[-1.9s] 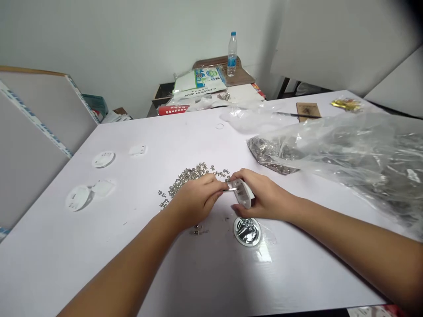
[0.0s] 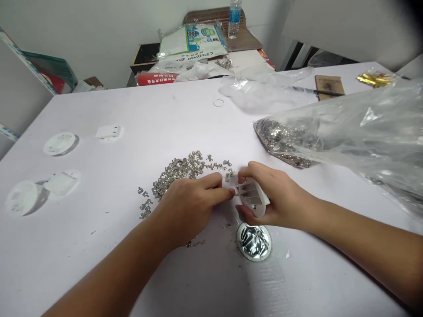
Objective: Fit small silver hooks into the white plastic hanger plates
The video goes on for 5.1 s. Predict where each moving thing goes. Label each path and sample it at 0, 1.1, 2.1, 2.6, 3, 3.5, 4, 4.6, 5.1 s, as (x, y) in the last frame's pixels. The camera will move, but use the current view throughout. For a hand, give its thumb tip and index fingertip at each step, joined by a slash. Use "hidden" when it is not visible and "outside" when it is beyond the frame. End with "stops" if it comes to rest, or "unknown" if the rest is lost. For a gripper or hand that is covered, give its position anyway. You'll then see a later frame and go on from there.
round white plastic plate: (252, 197) (253, 195) (240, 193) (239, 198) (244, 184) (242, 184) (238, 190) (235, 196) (234, 201)
thin metal pick tool: (236, 194) (236, 193) (215, 186) (209, 197) (210, 195) (140, 158) (157, 172) (163, 165) (184, 175)
left hand: (215, 195)/(231, 195) (214, 195)/(232, 191) (232, 209)/(219, 202) (230, 211)/(214, 208) (231, 202)/(223, 196) (151, 172)/(153, 169) (164, 190)/(162, 186) (175, 181)/(171, 180) (208, 193)/(203, 185)
right hand: (247, 206)/(239, 185) (247, 208)/(244, 183) (246, 188)/(242, 195) (235, 191)/(260, 206) (239, 187)/(257, 198) (246, 187)/(238, 175) (243, 192)/(235, 183) (244, 202)/(232, 191) (245, 207)/(231, 197)

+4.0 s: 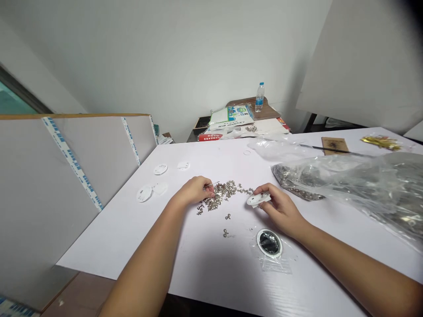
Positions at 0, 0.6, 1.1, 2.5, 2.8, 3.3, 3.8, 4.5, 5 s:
thin metal pick tool: (212, 186) (222, 179) (230, 185) (239, 195) (238, 196) (238, 198) (237, 194) stops
left hand: (215, 196)/(213, 195) (227, 187)/(223, 188) (241, 195)/(238, 193) (245, 200)/(240, 203) (245, 201)/(242, 202) (245, 204)/(242, 204) (249, 204)/(241, 201) (248, 207)/(236, 204) (246, 204)/(238, 204)
right hand: (260, 201)/(256, 195) (260, 205)/(254, 197) (261, 208)/(253, 198) (257, 209)/(251, 200) (257, 209)/(252, 201) (258, 210)/(253, 201) (259, 211)/(256, 201) (258, 216)/(261, 205) (259, 214)/(262, 203)

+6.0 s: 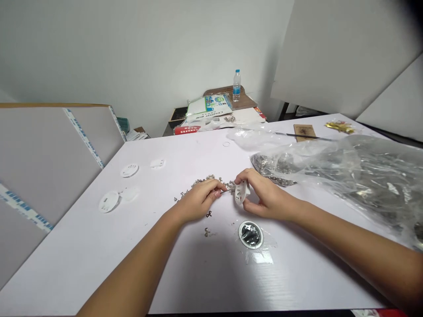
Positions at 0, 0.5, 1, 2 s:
round white plastic plate: (241, 194) (246, 201) stops
thin metal pick tool: (224, 189) (237, 203) (239, 204) (241, 206)
left hand: (220, 193)/(227, 192) (224, 202)/(237, 203) (221, 201)/(236, 205) (225, 206)/(235, 210)
right hand: (247, 200)/(236, 187) (254, 207)/(251, 205) (255, 208)/(251, 207) (254, 210)/(253, 210)

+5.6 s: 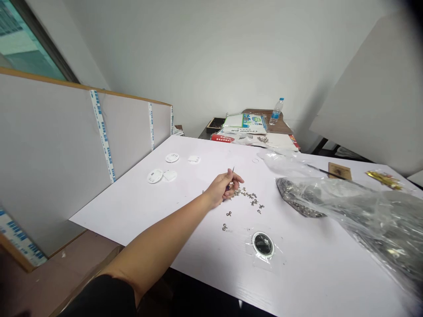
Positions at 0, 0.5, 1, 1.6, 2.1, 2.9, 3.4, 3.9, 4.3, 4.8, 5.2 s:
round white plastic plate: (170, 176) hidden hidden (270, 194) (267, 192) (251, 192) (248, 196) (253, 200) (253, 198) (244, 196) (243, 198)
thin metal pick tool: (232, 176) (202, 166) (181, 158) (235, 184) (246, 198) (246, 188) (243, 190) (245, 192) (244, 190) stops
left hand: (231, 169)/(242, 183) (183, 175)/(175, 165) (191, 167)/(184, 163) (240, 202)/(241, 194) (250, 204)/(252, 201) (254, 192)/(252, 191) (253, 195)/(250, 193) (252, 195)/(253, 194) (255, 195)/(251, 195) (250, 191)/(247, 193) (251, 192)/(246, 194)

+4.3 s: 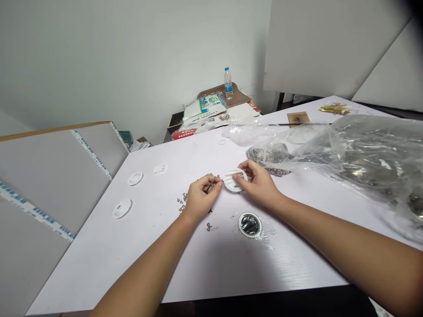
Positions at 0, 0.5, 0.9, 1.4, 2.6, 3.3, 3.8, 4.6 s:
round white plastic plate: (235, 180) (227, 182) (227, 184) (227, 185) (243, 199) stops
thin metal pick tool: (211, 183) (209, 181) (210, 180) (210, 179) (233, 197) stops
left hand: (223, 183)/(221, 184) (218, 181)/(217, 184) (219, 182)/(217, 185) (222, 183)/(217, 183) (219, 198)/(232, 197) (217, 195)/(231, 193) stops
right hand: (234, 176)/(237, 172) (230, 184)/(228, 179) (228, 188)/(226, 182) (228, 187)/(225, 182) (242, 210)/(235, 194) stops

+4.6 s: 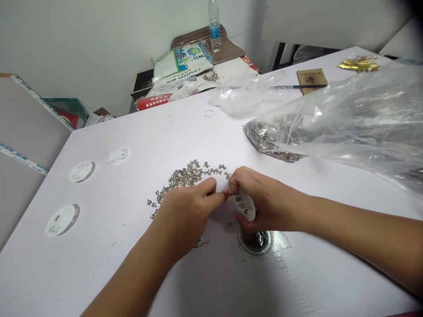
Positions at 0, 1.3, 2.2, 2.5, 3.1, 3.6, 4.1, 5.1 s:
round white plastic plate: (243, 204) (243, 203) (233, 185) (233, 189) (233, 186) (239, 182) (236, 180) (232, 162)
thin metal pick tool: (229, 195) (232, 199) (204, 194) (202, 200) (208, 204) (184, 191) (197, 202) (236, 186)
left hand: (203, 201)/(224, 196) (204, 208)/(227, 205) (223, 201)/(220, 198) (223, 208)/(220, 202) (221, 203)/(218, 199) (198, 203)/(201, 198) (197, 219)/(199, 216) (236, 194)/(238, 193)
right hand: (244, 214)/(235, 196) (244, 215)/(238, 197) (240, 197)/(231, 190) (235, 195)/(233, 200) (235, 189)/(231, 194) (242, 191)/(236, 176) (241, 186)/(234, 174) (232, 155)/(229, 148)

